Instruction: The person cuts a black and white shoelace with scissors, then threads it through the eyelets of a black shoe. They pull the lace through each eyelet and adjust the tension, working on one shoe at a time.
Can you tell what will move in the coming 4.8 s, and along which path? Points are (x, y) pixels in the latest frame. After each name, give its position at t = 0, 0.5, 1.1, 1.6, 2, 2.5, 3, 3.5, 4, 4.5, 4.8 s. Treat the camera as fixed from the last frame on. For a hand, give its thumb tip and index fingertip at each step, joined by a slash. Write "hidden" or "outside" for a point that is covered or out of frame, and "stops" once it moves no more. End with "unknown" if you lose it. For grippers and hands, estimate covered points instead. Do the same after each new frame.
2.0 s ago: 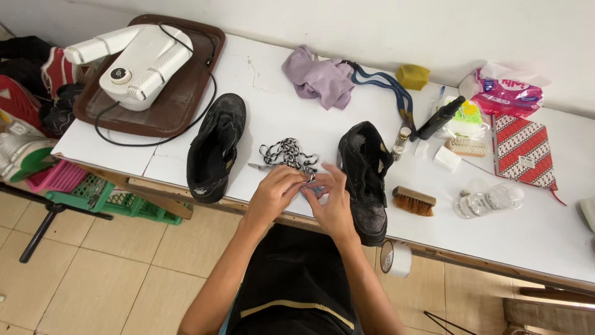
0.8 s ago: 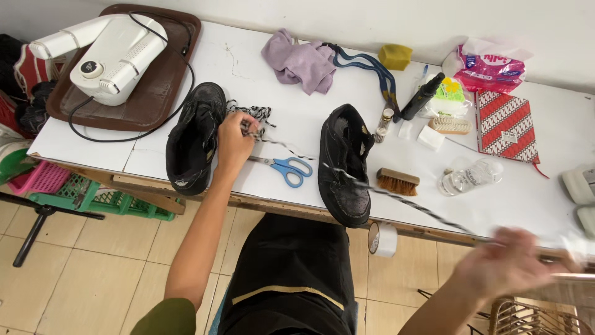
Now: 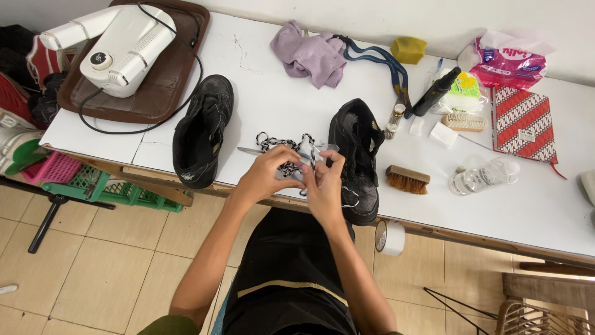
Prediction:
black and white shoelace: (296, 156) (328, 186) (327, 165) (314, 170) (317, 150) (293, 154) (294, 144) (301, 151) (298, 147) (323, 154) (307, 143)
piece of clear tape: (365, 173) (391, 169) (506, 187) (448, 208) (581, 249) (351, 126) (332, 160) (362, 125) (341, 131) (407, 133) (377, 142)
left hand: (305, 184)/(303, 166) (276, 147)/(279, 110) (258, 119)/(258, 120) (320, 167)/(327, 164) (271, 99)/(272, 104) (312, 170)/(318, 168) (304, 189)/(310, 175) (290, 168)/(294, 162) (330, 186)/(327, 183) (322, 142)/(320, 108) (366, 170)/(364, 171)
right hand: (308, 168)/(321, 155) (381, 184)/(401, 175) (482, 194)/(508, 184) (411, 224)/(435, 210) (557, 249)/(585, 261) (333, 148)/(350, 142) (301, 192)/(325, 171) (344, 142)/(368, 131) (326, 146)/(330, 149) (412, 129)/(411, 134) (379, 143)/(384, 149)

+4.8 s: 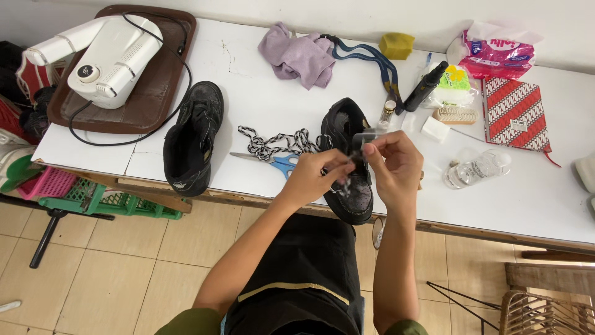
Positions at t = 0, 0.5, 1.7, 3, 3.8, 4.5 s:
piece of clear tape: (364, 141) (334, 188) (324, 207) (325, 183) (374, 222) (333, 221)
left hand: (355, 170)/(354, 171) (325, 182)/(325, 177) (320, 207)/(319, 199) (305, 234)/(302, 225) (258, 184)/(257, 182) (319, 208)/(316, 201)
right hand: (366, 142)/(372, 148) (333, 205)/(335, 199) (316, 219)/(330, 174) (315, 222)/(334, 169) (384, 220)/(385, 214) (333, 215)/(336, 208)

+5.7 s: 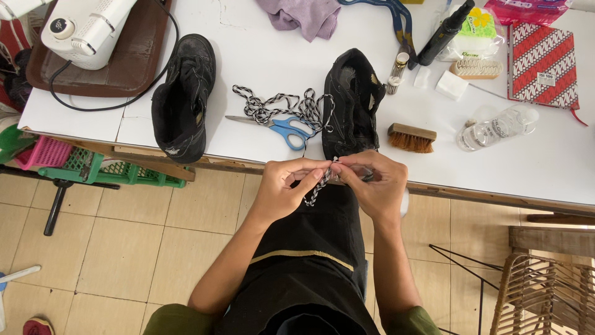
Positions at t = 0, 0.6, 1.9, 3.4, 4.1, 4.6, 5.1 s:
left hand: (323, 171)/(330, 164) (321, 173)/(314, 169) (329, 182)/(326, 177) (325, 172)/(327, 170) (326, 179)/(328, 183) stops
right hand: (333, 164)/(341, 160) (327, 170)/(350, 128) (336, 165)/(339, 162) (331, 166)/(360, 131) (327, 183)/(329, 185) (333, 179)/(339, 183) (331, 178)/(337, 178)

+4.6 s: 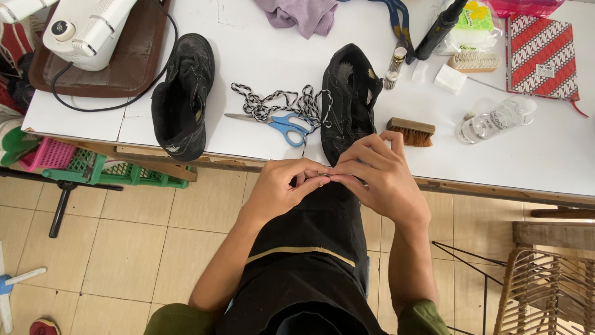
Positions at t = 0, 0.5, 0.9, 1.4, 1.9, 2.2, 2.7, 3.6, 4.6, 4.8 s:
piece of clear tape: hidden hidden (341, 189) (336, 182) (331, 174) (328, 170) (325, 174) (317, 173) hidden hidden
left hand: (327, 177)/(328, 173) (324, 174)/(326, 174) (323, 176)/(322, 175) (324, 175)/(322, 176) (322, 183)/(320, 178) (321, 173)/(321, 173) (319, 181)/(321, 177) (315, 173)/(318, 183) (316, 171)/(317, 170) (317, 171)/(315, 172)
right hand: (332, 171)/(338, 175) (330, 171)/(336, 170) (328, 171)/(334, 171) (327, 175)/(330, 175) (325, 179)/(328, 181) (328, 173)/(329, 165) (326, 174)/(328, 169) (321, 174)/(320, 173) (321, 171)/(322, 167) (322, 169)/(322, 168)

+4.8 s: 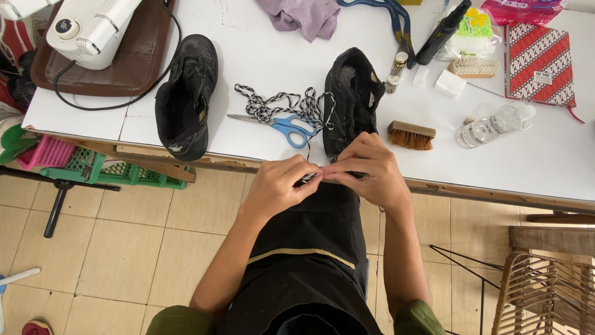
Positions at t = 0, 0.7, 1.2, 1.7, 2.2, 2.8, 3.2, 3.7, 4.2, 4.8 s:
left hand: (321, 173)/(319, 174) (323, 173)/(322, 174) (325, 172)/(324, 173) (323, 162)/(322, 165) (321, 164)/(324, 169) (320, 170)/(317, 171) (322, 172)/(318, 173) (321, 164)/(324, 161) (318, 164)/(318, 164) (323, 178)/(318, 177)
right hand: (325, 171)/(326, 170) (331, 171)/(335, 164) (328, 172)/(332, 171) (327, 163)/(327, 157) (325, 165)/(330, 163) (322, 171)/(323, 160) (323, 169)/(324, 163) (322, 162)/(325, 161) (323, 162)/(325, 150) (320, 173)/(324, 171)

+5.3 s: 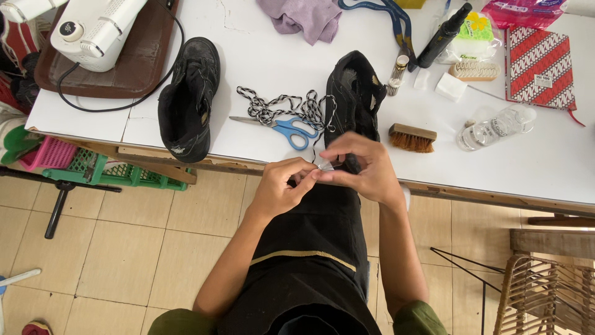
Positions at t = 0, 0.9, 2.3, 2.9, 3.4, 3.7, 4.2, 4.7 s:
left hand: (319, 171)/(322, 175) (321, 169)/(320, 164) (319, 168)/(319, 169) (321, 167)/(320, 169) (317, 163)/(321, 163) (322, 171)/(325, 173) (323, 172)/(326, 178) (315, 164)/(312, 155)
right hand: (320, 177)/(322, 158) (320, 162)/(319, 153) (321, 160)/(326, 150) (315, 158)/(320, 150) (320, 163)/(327, 148) (315, 163)/(317, 153) (319, 161)/(319, 160) (309, 161)/(320, 138)

